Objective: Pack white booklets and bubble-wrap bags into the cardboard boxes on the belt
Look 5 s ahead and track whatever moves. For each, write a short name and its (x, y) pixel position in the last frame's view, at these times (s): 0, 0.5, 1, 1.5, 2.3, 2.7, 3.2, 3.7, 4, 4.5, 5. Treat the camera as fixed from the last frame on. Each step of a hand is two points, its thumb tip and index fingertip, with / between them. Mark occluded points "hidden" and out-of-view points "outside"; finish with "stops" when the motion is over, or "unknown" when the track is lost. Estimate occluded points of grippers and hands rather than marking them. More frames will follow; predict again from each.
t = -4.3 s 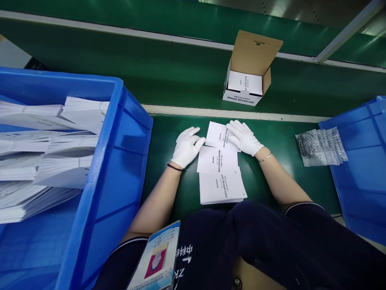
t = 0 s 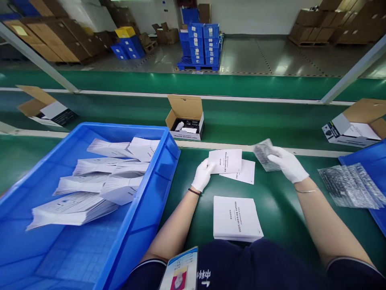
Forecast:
white booklet: (226, 161) (216, 161) (216, 161) (249, 149) (312, 128) stops
white booklet: (241, 172) (241, 172) (241, 172) (241, 172) (237, 169) (236, 161) (224, 163) stops
bubble-wrap bag: (266, 155) (190, 116) (202, 126) (214, 125) hidden hidden hidden hidden hidden hidden hidden
bubble-wrap bag: hidden hidden hidden hidden hidden hidden hidden (319, 171) (289, 163) (275, 165) (272, 164)
left hand: (214, 163)/(216, 158) (215, 165)/(219, 159) (214, 163)/(217, 158) (197, 153)/(206, 149) (226, 178)/(229, 171) (215, 161)/(215, 153) (218, 166)/(218, 162) (217, 166)/(218, 162) stops
right hand: (267, 155)/(263, 148) (194, 115)/(191, 111) (206, 132)/(202, 128) unknown

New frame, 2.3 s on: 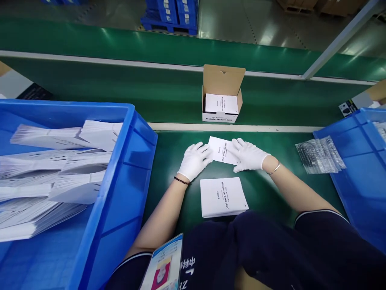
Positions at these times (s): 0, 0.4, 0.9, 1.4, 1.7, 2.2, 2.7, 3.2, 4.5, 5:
white booklet: (223, 151) (222, 143) (210, 145) (210, 145) (210, 145) (211, 145) (212, 147) (212, 147) (211, 148) (214, 152)
bubble-wrap bag: hidden hidden hidden (295, 147) (271, 141) (259, 144) (255, 144) (257, 142) (251, 144) (250, 146)
left hand: (212, 160)/(215, 153) (199, 144)/(198, 134) (203, 149)/(203, 144) (201, 149)/(203, 145) (201, 148)/(203, 145) (200, 148)/(203, 145) (202, 150)/(204, 148) (203, 151)/(207, 148) (197, 147)/(198, 143) (198, 149)/(200, 149)
right hand: (233, 169)/(227, 149) (237, 149)/(226, 143) (289, 149)/(291, 143) (293, 156)/(300, 154) (271, 146)/(271, 138) (255, 144)/(255, 138) (256, 143)/(253, 139) (256, 142)/(256, 137) (250, 145)/(249, 138) (250, 147)/(249, 141)

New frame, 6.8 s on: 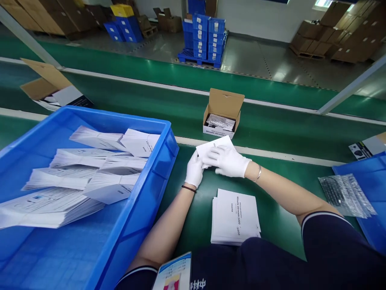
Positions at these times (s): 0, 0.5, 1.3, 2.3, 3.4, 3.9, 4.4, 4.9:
white booklet: (215, 150) (231, 123) (350, 140) stops
stack of white booklets: (235, 217) (235, 217) (235, 217) (233, 173) stops
white booklet: hidden hidden hidden (238, 170) (212, 141) (215, 146) stops
bubble-wrap bag: hidden hidden hidden hidden (340, 185) (294, 162) (287, 161) (286, 158)
left hand: (206, 155)/(205, 147) (207, 155)/(208, 151) (235, 187)/(239, 187) (235, 163)/(233, 158) (201, 150)/(200, 145) (206, 151)/(202, 145) (201, 150)/(200, 151) (202, 152)/(201, 150)
right hand: (211, 164)/(202, 159) (220, 127)/(221, 123) (239, 253)/(224, 228) (251, 163)/(249, 167) (333, 192)/(347, 193) (298, 162)/(292, 154) (291, 160)/(286, 160) (282, 163)/(285, 153)

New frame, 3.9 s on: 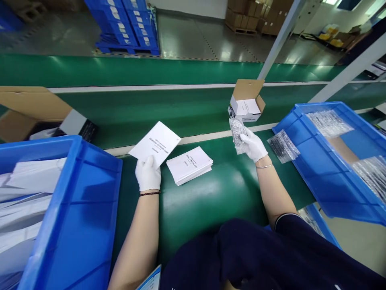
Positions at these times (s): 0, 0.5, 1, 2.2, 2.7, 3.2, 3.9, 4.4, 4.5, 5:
white booklet: (155, 145) (152, 144) (155, 143) (159, 148) (161, 147) (142, 132) (187, 116) stops
bubble-wrap bag: (238, 135) (236, 136) (234, 134) (118, 118) (138, 124) (143, 120) hidden hidden hidden hidden
left hand: (153, 153)/(148, 147) (146, 153)/(147, 155) (150, 155)/(148, 154) (154, 153)/(150, 143) (156, 153)/(151, 143) (136, 152)/(132, 147) (170, 155)/(170, 147) (176, 158)/(174, 149) (176, 159)/(174, 149) (174, 158)/(171, 148)
right hand: (239, 135)/(237, 129) (237, 134)/(236, 135) (231, 139)/(233, 129) (129, 116)/(123, 114) (148, 127)/(141, 125) (151, 138)/(141, 136) (196, 147)/(205, 151) (196, 150)/(198, 139) (196, 149)/(197, 139) (199, 141)/(195, 140)

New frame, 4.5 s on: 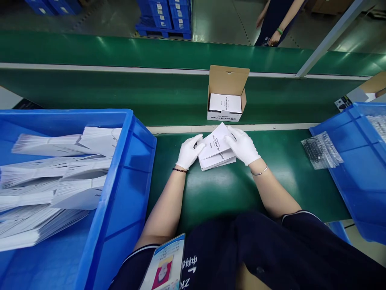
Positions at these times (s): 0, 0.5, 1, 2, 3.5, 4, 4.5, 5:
white booklet: (216, 142) (216, 141) (216, 147) (217, 145) (174, 123) (171, 124) (176, 133) (180, 142)
bubble-wrap bag: hidden hidden hidden hidden (317, 146) (303, 142) (260, 132) (201, 118)
left hand: (203, 144)/(202, 136) (201, 144)/(199, 134) (200, 142)/(200, 136) (197, 138)/(199, 135) (176, 132)/(178, 133) (173, 130)/(175, 129) unknown
right hand: (226, 138)/(226, 128) (232, 130)/(226, 128) (245, 128)/(232, 129) (223, 135)/(223, 135) (312, 157)/(321, 154) (303, 149)/(308, 150) unknown

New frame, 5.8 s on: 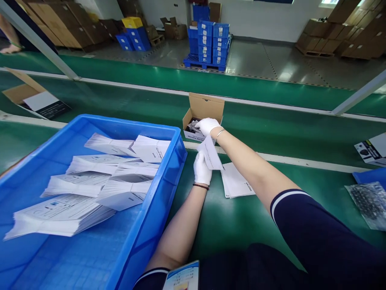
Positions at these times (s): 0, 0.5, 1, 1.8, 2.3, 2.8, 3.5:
white booklet: (210, 153) (217, 149) (224, 140) (249, 133) stops
white booklet: hidden hidden hidden (243, 171) (229, 153) (213, 143) (212, 141)
bubble-wrap bag: (195, 126) (208, 129) (222, 127) hidden hidden hidden hidden
left hand: (201, 149)/(205, 149) (202, 151)/(204, 149) (203, 150)/(211, 145) (229, 165)/(230, 159) (224, 160)/(217, 149) (211, 154)/(209, 146) (207, 153)/(204, 146)
right hand: (198, 130)/(198, 127) (212, 131)/(214, 128) (222, 149)/(213, 144) (252, 167)/(255, 158) (261, 159)/(255, 159) (362, 208)/(383, 210) unknown

